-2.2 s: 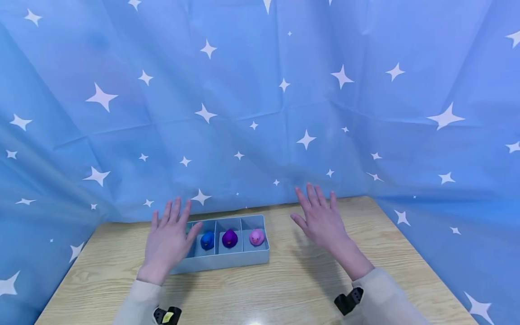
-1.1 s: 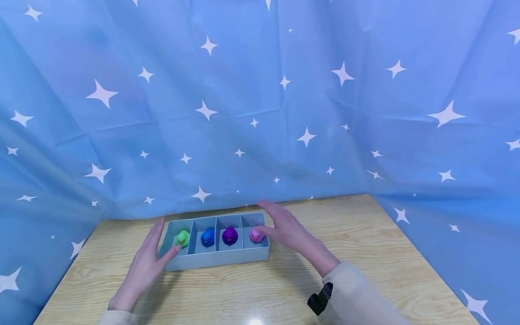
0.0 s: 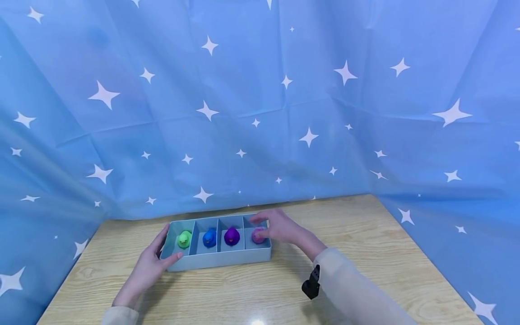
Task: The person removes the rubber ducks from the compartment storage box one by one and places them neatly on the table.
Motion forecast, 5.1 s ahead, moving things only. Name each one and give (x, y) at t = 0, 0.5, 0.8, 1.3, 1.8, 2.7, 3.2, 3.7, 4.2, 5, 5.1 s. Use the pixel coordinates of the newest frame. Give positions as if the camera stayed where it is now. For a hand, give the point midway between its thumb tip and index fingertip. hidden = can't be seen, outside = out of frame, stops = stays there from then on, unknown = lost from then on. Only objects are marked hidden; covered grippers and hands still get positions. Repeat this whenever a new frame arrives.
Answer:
pink rubber duck: (258, 237) (258, 237) (258, 237) (258, 237) (257, 236) (254, 234) (254, 230) (259, 220) (272, 217) (283, 232) (285, 233)
right hand: (257, 228) (260, 231) (260, 233) (259, 235) (260, 232) (257, 233) (257, 227) (263, 218) (277, 217) (290, 231) (291, 232)

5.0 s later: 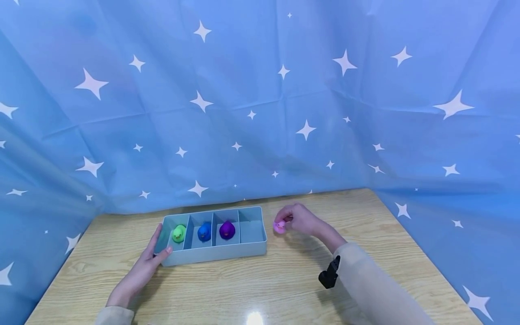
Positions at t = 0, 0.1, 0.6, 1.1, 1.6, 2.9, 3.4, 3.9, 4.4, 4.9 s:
right hand: (286, 226) (287, 227) (291, 228) (292, 228) (292, 229) (275, 209) (256, 210) (234, 213) (228, 219) (226, 225)

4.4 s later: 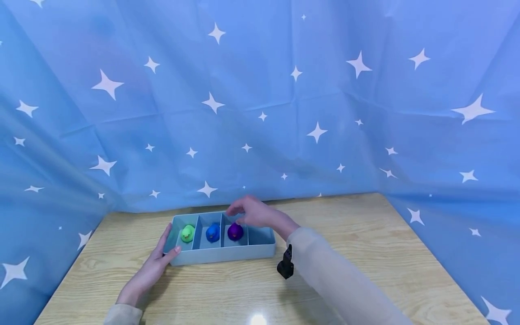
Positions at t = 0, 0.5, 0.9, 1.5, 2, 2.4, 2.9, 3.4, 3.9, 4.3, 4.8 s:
purple rubber duck: (236, 232) (236, 232) (236, 232) (235, 232) (235, 233) (234, 233) (232, 233) (230, 226) (233, 220) (251, 215) (279, 211)
right hand: (237, 220) (235, 226) (236, 228) (239, 230) (237, 233) (239, 233) (235, 233) (235, 227) (238, 220) (255, 215) (285, 211)

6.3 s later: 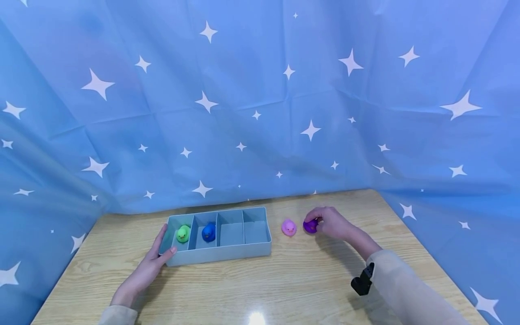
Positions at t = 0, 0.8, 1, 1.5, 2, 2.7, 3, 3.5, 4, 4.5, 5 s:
right hand: (319, 226) (319, 227) (319, 227) (317, 226) (313, 218) (280, 214) (262, 215) (239, 215) (219, 223) (209, 226) (208, 227)

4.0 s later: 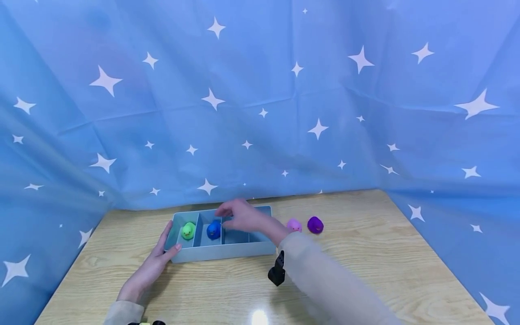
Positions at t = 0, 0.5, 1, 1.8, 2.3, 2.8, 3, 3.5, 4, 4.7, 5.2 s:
blue rubber duck: (214, 230) (214, 230) (214, 230) (214, 230) (212, 231) (210, 234) (210, 234) (205, 234) (208, 230) (224, 223) (269, 211)
right hand: (225, 221) (214, 224) (213, 225) (214, 228) (214, 229) (211, 233) (211, 234) (207, 235) (210, 227) (229, 220) (274, 207)

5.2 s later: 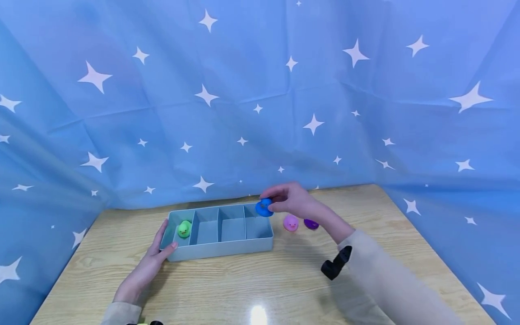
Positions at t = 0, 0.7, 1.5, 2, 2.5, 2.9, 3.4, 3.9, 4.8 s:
blue rubber duck: (265, 208) (306, 201) (333, 213) (334, 221) (332, 220) (333, 220) (333, 220) (333, 220) hidden
right hand: (270, 204) (313, 198) (339, 210) (340, 219) (339, 219) (339, 219) (340, 216) (332, 199) (269, 198)

